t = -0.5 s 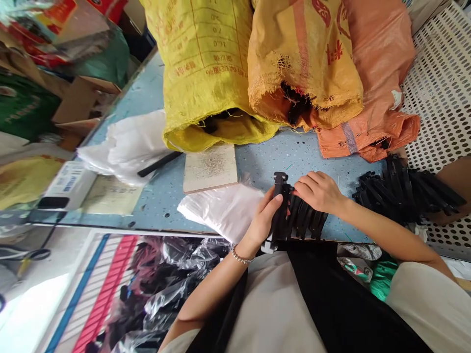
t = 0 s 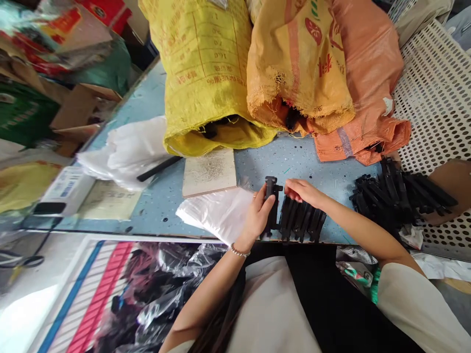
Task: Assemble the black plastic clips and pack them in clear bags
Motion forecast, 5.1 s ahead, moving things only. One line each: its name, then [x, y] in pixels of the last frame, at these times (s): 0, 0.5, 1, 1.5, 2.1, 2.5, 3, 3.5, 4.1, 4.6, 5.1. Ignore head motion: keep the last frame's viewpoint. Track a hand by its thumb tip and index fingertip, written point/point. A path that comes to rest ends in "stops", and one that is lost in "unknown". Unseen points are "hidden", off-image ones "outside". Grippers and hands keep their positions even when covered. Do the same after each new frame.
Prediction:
black plastic clip: hidden [295, 118] [283, 196] [276, 204] [265, 210] [279, 240] [295, 218] [291, 231] [279, 234] [270, 227] [172, 274]
clear plastic bag: hidden hidden hidden hidden hidden hidden hidden [243, 222] [242, 219] [244, 223] [170, 265]
right hand: [285, 180]/[287, 193] [295, 129]/[292, 133] [302, 188]/[300, 182] [286, 216]/[293, 209] [309, 217]/[316, 201] [305, 222]/[295, 209] [303, 230]/[298, 229] [296, 241]/[290, 249] [285, 247]/[279, 258] [273, 233]/[269, 249] [273, 237]/[269, 226]

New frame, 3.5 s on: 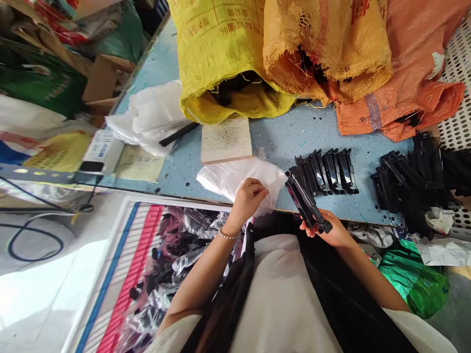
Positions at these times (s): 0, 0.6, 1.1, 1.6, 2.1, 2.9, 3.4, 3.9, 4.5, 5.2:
black plastic clip: [319, 172] [319, 172] [319, 172] [319, 172] [319, 172] [319, 172] [319, 172] [319, 172] [319, 172] [300, 174]
black plastic clip: [306, 174] [306, 174] [306, 174] [306, 174] [306, 174] [305, 197] [297, 205] [286, 198] hidden hidden
black plastic clip: [307, 202] [294, 205] [286, 197] [197, 227] hidden hidden hidden hidden hidden hidden
clear plastic bag: [259, 191] [258, 187] [261, 188] [195, 220] hidden hidden hidden hidden hidden hidden
left hand: [267, 191]/[268, 194] [255, 190]/[267, 184] [268, 210]/[285, 193] [206, 246]/[211, 231] [172, 245]/[170, 246] [267, 187]/[266, 193] [267, 186]/[264, 194] [264, 202]/[276, 185] [220, 232]/[225, 219] [269, 199]/[268, 198]
right hand: [312, 211]/[305, 219] [299, 216]/[293, 227] [288, 203]/[284, 217] [288, 205]/[284, 196] [315, 192]/[311, 185] [313, 214]/[313, 218] [304, 217]/[300, 221] [293, 210]/[285, 217] [275, 224]/[271, 218] [311, 180]/[302, 174]

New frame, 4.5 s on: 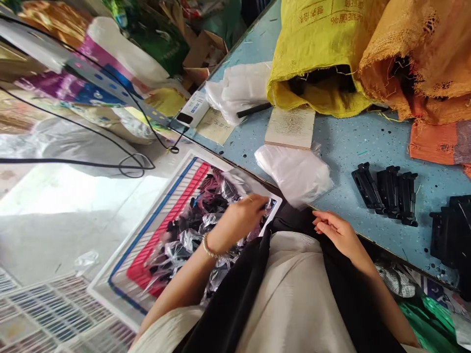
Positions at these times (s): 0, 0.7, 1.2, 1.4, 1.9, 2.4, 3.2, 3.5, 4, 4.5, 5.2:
black plastic clip: [389, 191] [389, 191] [389, 191] [389, 191] [389, 191] [389, 191] [389, 191] [389, 191] [370, 190] [368, 191] [331, 209]
black plastic clip: [369, 188] [350, 184] [362, 201] [362, 203] [353, 217] [326, 215] hidden hidden hidden hidden hidden
left hand: [266, 209]/[272, 199] [312, 196]/[311, 196] [306, 185]/[304, 183] [309, 189]/[306, 186] [311, 192]/[312, 184] [301, 183]/[309, 187] [258, 214]/[263, 209] [249, 207]/[248, 209] [309, 185]/[309, 190] [307, 186]/[302, 190] [306, 197]/[327, 186]
right hand: [318, 223]/[312, 215] [360, 194]/[352, 185] [361, 215]/[369, 206] [361, 217]/[360, 211] [354, 233]/[349, 232] [332, 226]/[325, 224] [329, 220]/[324, 210] [373, 202]/[369, 195] [378, 204]/[367, 192] [369, 201]/[368, 201] [325, 216]/[317, 217]

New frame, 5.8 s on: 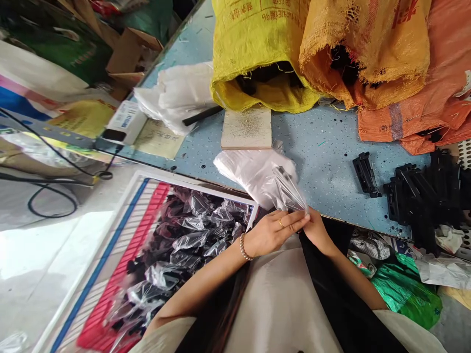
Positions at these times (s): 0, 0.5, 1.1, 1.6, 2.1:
black plastic clip: [366, 175] [363, 171] [348, 174] [329, 182] [292, 207]
left hand: [289, 226]/[309, 215] [231, 232]/[236, 224] [274, 184]/[275, 189] [275, 186]/[275, 193] [268, 191]/[284, 178]
right hand: [294, 212]/[294, 216] [355, 184]/[357, 175] [346, 182]/[346, 172] [336, 191]/[337, 190] [297, 215]/[289, 224]

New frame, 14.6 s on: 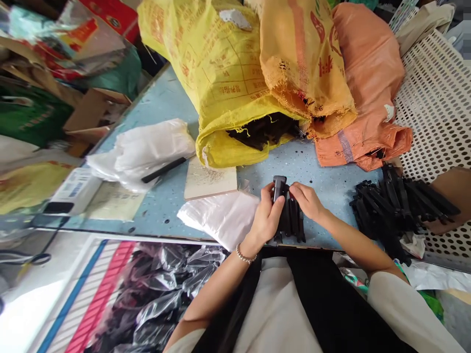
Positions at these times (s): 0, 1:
left hand: [279, 196]/[274, 186] [273, 206]/[268, 190]
right hand: [290, 192]/[291, 201] [290, 147]/[295, 147]

